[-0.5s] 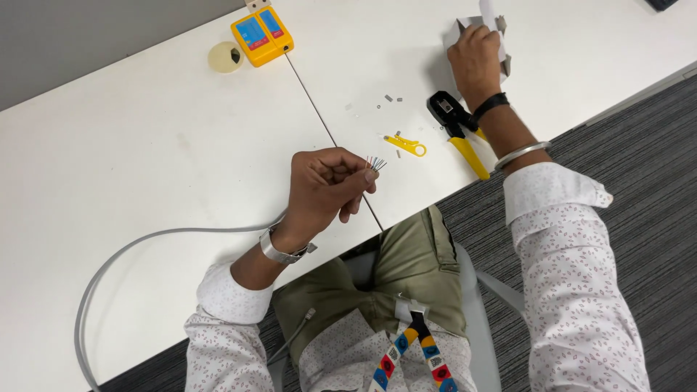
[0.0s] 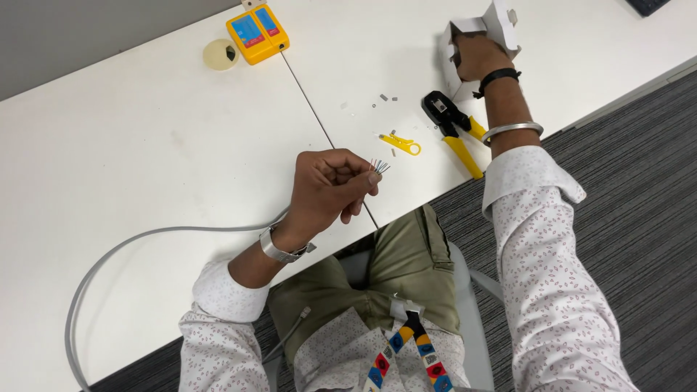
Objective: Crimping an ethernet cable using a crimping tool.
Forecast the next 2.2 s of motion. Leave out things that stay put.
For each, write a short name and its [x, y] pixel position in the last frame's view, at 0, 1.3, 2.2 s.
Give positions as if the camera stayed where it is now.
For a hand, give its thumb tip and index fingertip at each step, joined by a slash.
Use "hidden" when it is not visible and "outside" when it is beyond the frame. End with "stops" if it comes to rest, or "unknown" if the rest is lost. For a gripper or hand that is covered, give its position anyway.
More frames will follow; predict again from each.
right hand: [464, 67]/[458, 50] [444, 89]/[438, 76] [415, 176]/[408, 164]

